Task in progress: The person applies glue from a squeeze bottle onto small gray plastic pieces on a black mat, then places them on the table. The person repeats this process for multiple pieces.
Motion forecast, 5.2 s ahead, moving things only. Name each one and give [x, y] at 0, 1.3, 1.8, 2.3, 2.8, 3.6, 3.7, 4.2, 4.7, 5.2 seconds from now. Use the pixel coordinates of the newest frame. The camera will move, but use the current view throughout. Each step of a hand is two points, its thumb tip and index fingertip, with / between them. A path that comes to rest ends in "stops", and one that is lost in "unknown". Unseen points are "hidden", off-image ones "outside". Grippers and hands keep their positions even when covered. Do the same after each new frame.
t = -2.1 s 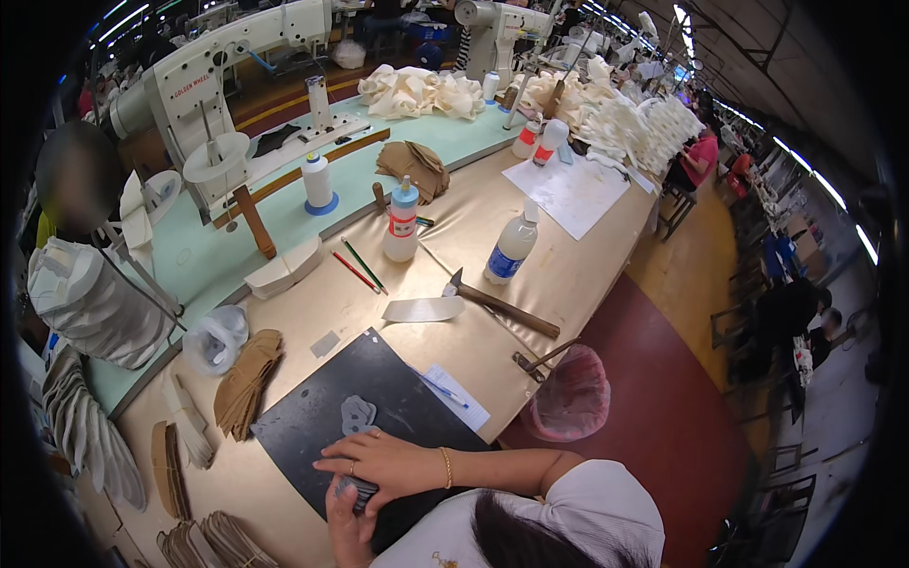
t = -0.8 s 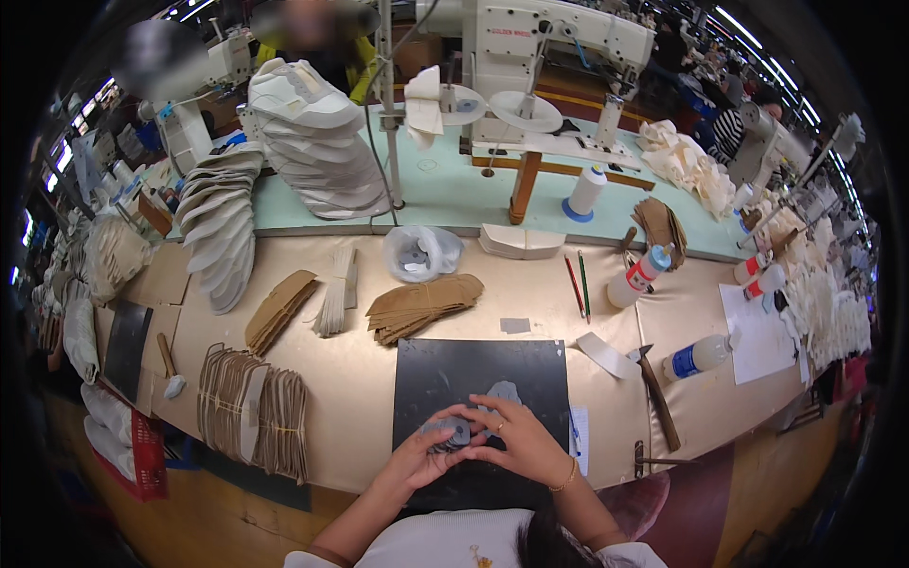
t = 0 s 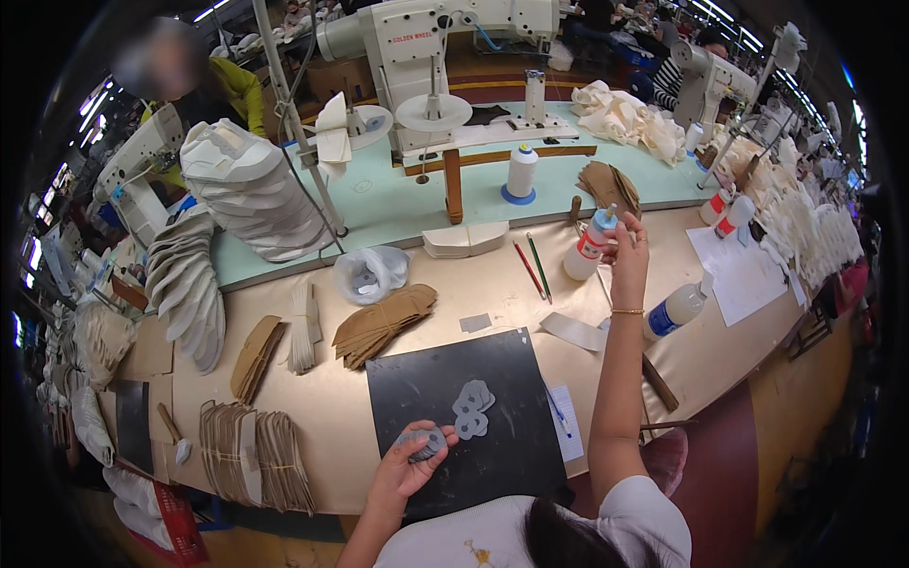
glue squeeze bottle with red label and blue cap: [589, 247] [414, 428] [397, 452] [406, 437] [416, 438] [428, 446] [429, 446] [430, 445] [451, 445] [424, 423]
stack of small gray plastic pieces: [422, 443] [374, 471] [369, 464] [391, 461] [396, 467] [417, 477] [417, 477] [414, 477] [426, 469] [400, 449]
left hand: [422, 438]/[430, 424] [402, 465]/[397, 459] [391, 450]/[373, 431] [412, 448]/[394, 437] [416, 456]/[402, 444] [438, 464]/[425, 452] [440, 464]/[427, 453] [439, 466]/[426, 453] [455, 466]/[449, 452] [428, 439]/[416, 422]
right hand: [618, 225]/[619, 218] [410, 400]/[422, 391] [389, 450]/[387, 445] [406, 444]/[409, 435] [419, 403]/[429, 407] [437, 485]/[433, 454] [438, 483]/[438, 459] [445, 462]/[444, 457] [483, 464]/[477, 456] [448, 435]/[436, 426]

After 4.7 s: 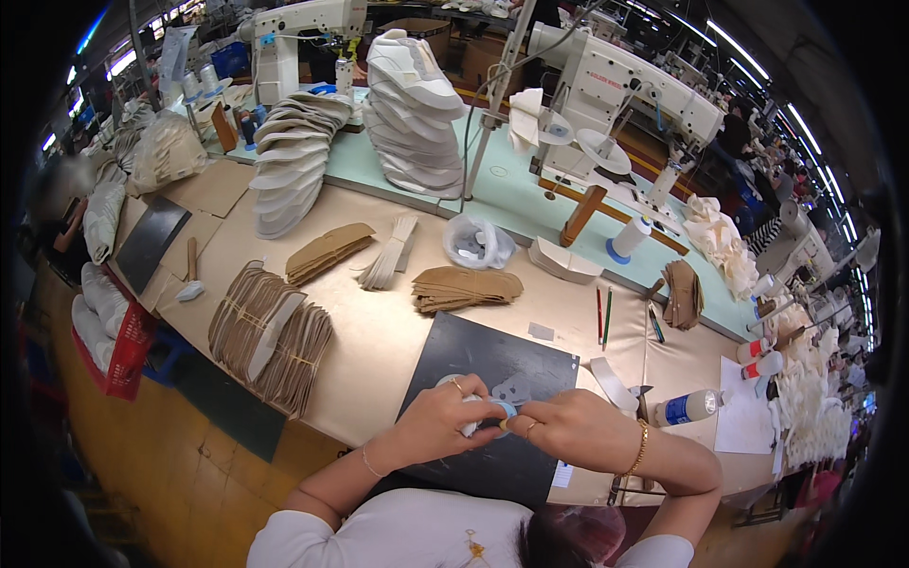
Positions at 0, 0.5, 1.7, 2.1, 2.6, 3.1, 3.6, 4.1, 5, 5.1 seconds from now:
glue squeeze bottle with red label and blue cap: [498, 413] [487, 383] [505, 389] [491, 381] [487, 391] [500, 412] [513, 419] [495, 412] [460, 385] [463, 388]
stack of small gray plastic pieces: [469, 423] [457, 394] [477, 396] [460, 390] [456, 405] [462, 418] [484, 438] [468, 430] [416, 351] [420, 354]
left hand: [496, 432]/[501, 416] [486, 398]/[488, 377] [501, 405]/[503, 387] [486, 393]/[488, 374] [483, 401]/[485, 384] [484, 423]/[486, 407] [503, 440]/[507, 430] [488, 433]/[493, 421] [443, 362]/[440, 337] [446, 364]/[444, 340]
right hand: [532, 436]/[531, 427] [517, 398]/[515, 385] [536, 411]/[538, 405] [518, 370]/[518, 372] [499, 447]/[511, 437] [510, 431]/[513, 433] [523, 442]/[533, 451] [536, 430]/[535, 440] [471, 483]/[462, 485] [470, 481]/[464, 485]

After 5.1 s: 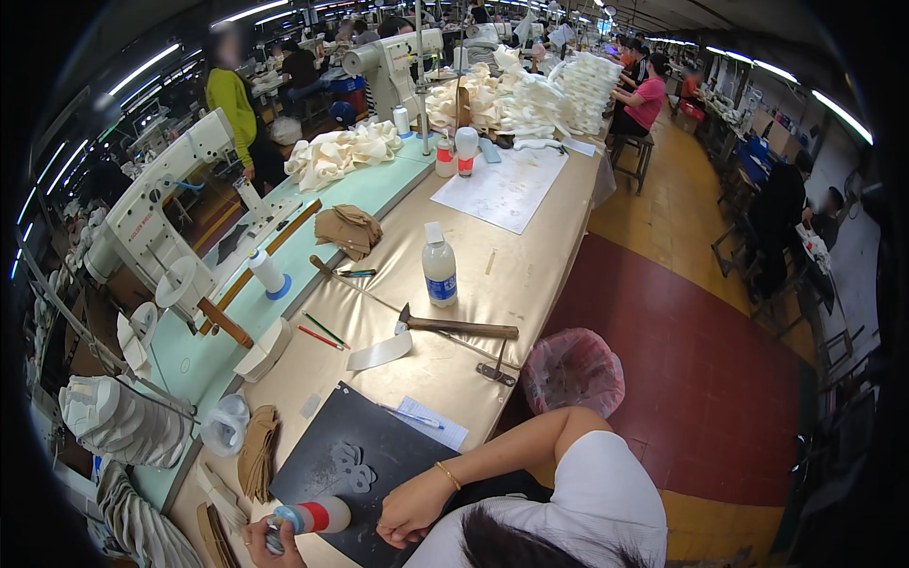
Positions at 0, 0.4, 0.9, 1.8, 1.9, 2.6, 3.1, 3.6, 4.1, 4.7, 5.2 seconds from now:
glue squeeze bottle with red label and blue cap: [314, 515] [301, 515] [329, 516] [358, 398] [376, 387] [373, 375] [383, 363] [369, 357] [344, 355] [364, 337] [426, 341]
stack of small gray plastic pieces: [273, 540] [250, 550] [290, 536] [355, 506] [353, 503] [360, 514] [363, 516] [352, 515] [352, 515] [352, 516] [313, 506]
left hand: [285, 524]/[268, 516] [259, 528]/[242, 521] [232, 543]/[235, 519] [340, 505]/[341, 489] [343, 507]/[341, 489] [344, 508]/[350, 495] [359, 510]/[358, 494] [353, 508]/[347, 495] [355, 506]/[349, 498] [357, 508]/[347, 501] [316, 501]/[308, 496]
right hand: [400, 541]/[409, 543] [395, 551]/[410, 543] [340, 544]/[298, 499] [357, 444]/[350, 406] [370, 444]/[361, 405] [365, 415]/[361, 375] [373, 397]/[379, 356] [378, 358]/[359, 340] [347, 323]/[328, 346] [372, 314]/[346, 326] [409, 351]/[415, 335]

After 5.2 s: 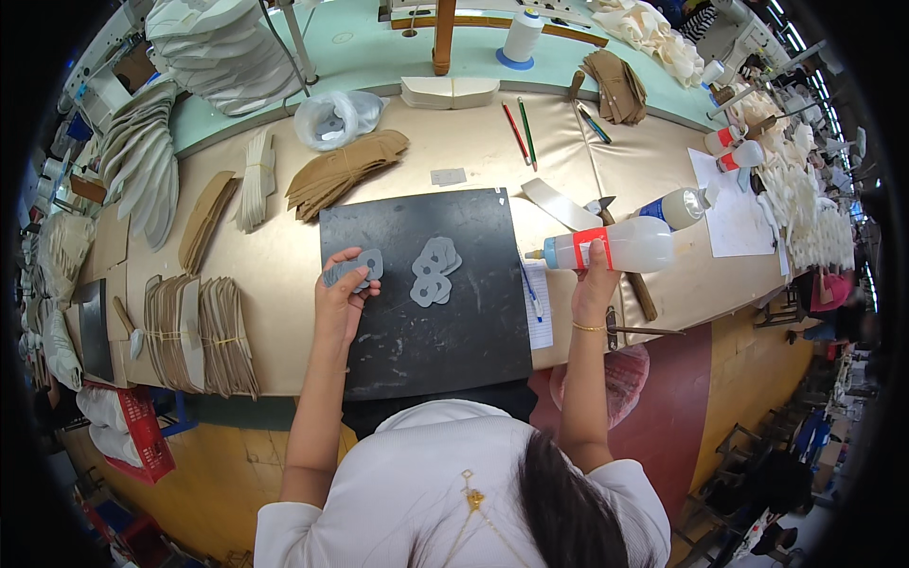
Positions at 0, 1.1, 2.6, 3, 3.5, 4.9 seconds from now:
glue squeeze bottle with red label and blue cap: [611, 247] [597, 242] [591, 243] [611, 220] [573, 219] [573, 163]
stack of small gray plastic pieces: [352, 270] [360, 277] [357, 274] [355, 267] [360, 279] [412, 291]
left hand: [362, 268]/[357, 255] [369, 275]/[363, 263] [368, 274]/[358, 263] [364, 267]/[357, 256] [368, 275]/[364, 268] [452, 293]/[449, 289]
right hand: [594, 239]/[604, 230] [580, 235]/[591, 227] [570, 241]/[582, 234] [571, 213]/[595, 202] [540, 220]/[566, 189] [616, 150]/[561, 140]

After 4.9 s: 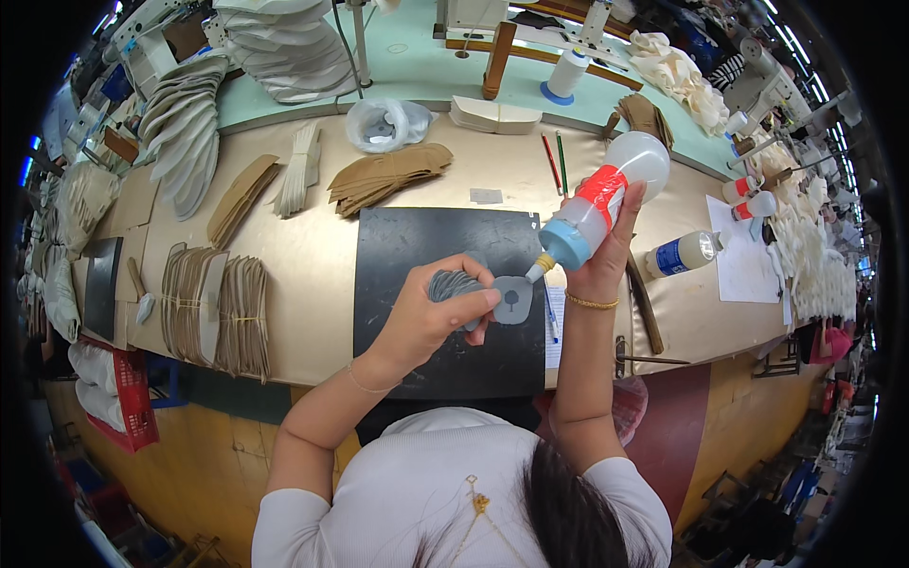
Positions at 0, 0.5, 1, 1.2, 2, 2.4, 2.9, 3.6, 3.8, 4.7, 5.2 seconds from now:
glue squeeze bottle with red label and blue cap: [608, 195] [606, 199] [653, 197] [679, 211] [617, 205] [617, 209] [635, 221] [591, 204] [598, 204] [613, 205] [607, 183]
stack of small gray plastic pieces: [456, 290] [462, 298] [446, 290] [410, 281] [410, 267] [412, 266] [412, 267] [419, 260] [421, 258] [420, 255] [424, 275]
single gray plastic piece with a hole: [511, 300] [519, 309] [496, 301] [455, 284] [434, 255] [435, 256] [436, 256] hidden hidden hidden [460, 284]
left hand: [494, 295]/[490, 292] [502, 306]/[495, 303] [481, 299]/[473, 297] [440, 277]/[437, 277] [428, 259]/[424, 259] [429, 259]/[425, 260] [431, 259]/[426, 259] [437, 254]/[432, 254] [439, 253]/[433, 252] [439, 254]/[433, 252] [454, 281]/[449, 280]
right hand: [647, 186]/[599, 173] [638, 182]/[598, 175] [675, 201]/[644, 171] [630, 217]/[647, 179] [580, 218]/[607, 185] [590, 213]/[610, 194] [619, 235]/[628, 179] [561, 230]/[577, 179] [582, 225]/[589, 179] [605, 217]/[616, 182] [633, 175]/[598, 161]

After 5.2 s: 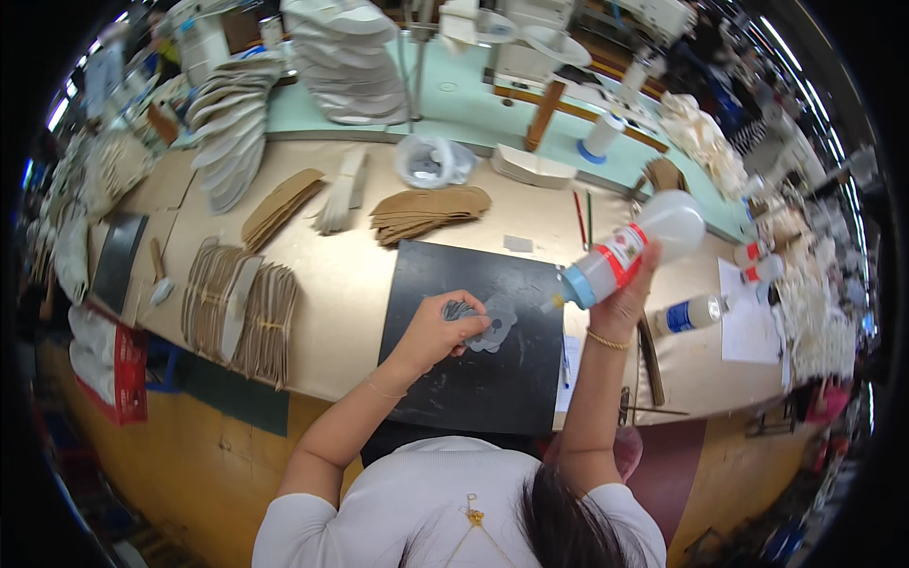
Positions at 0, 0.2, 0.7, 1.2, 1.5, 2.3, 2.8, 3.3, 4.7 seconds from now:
glue squeeze bottle with red label and blue cap: [635, 248] [628, 248] [631, 246] [662, 257] [656, 259] [671, 329] [666, 334] [683, 334] [654, 303]
stack of small gray plastic pieces: [460, 312] [474, 315] [495, 318] [489, 312] [487, 313] [489, 308] [497, 307] [498, 248] [444, 304]
single gray plastic piece with a hole: [493, 325] [513, 336] [536, 345] [526, 342] [525, 343] [532, 322] [540, 320] [519, 246] [491, 236]
left hand: [488, 322]/[482, 320] [503, 330]/[496, 327] [527, 337]/[519, 333] [519, 334]/[511, 332] [516, 335]/[510, 334] [521, 322]/[510, 317] [530, 319]/[519, 315] [510, 245]/[506, 245] [460, 307]/[460, 295]
right hand: [659, 244]/[628, 228] [656, 237]/[621, 225] [655, 234]/[619, 223] [656, 272]/[655, 232] [623, 288]/[644, 240] [657, 359]/[669, 286] [651, 372]/[653, 302] [694, 345]/[671, 304] [660, 322]/[642, 278]

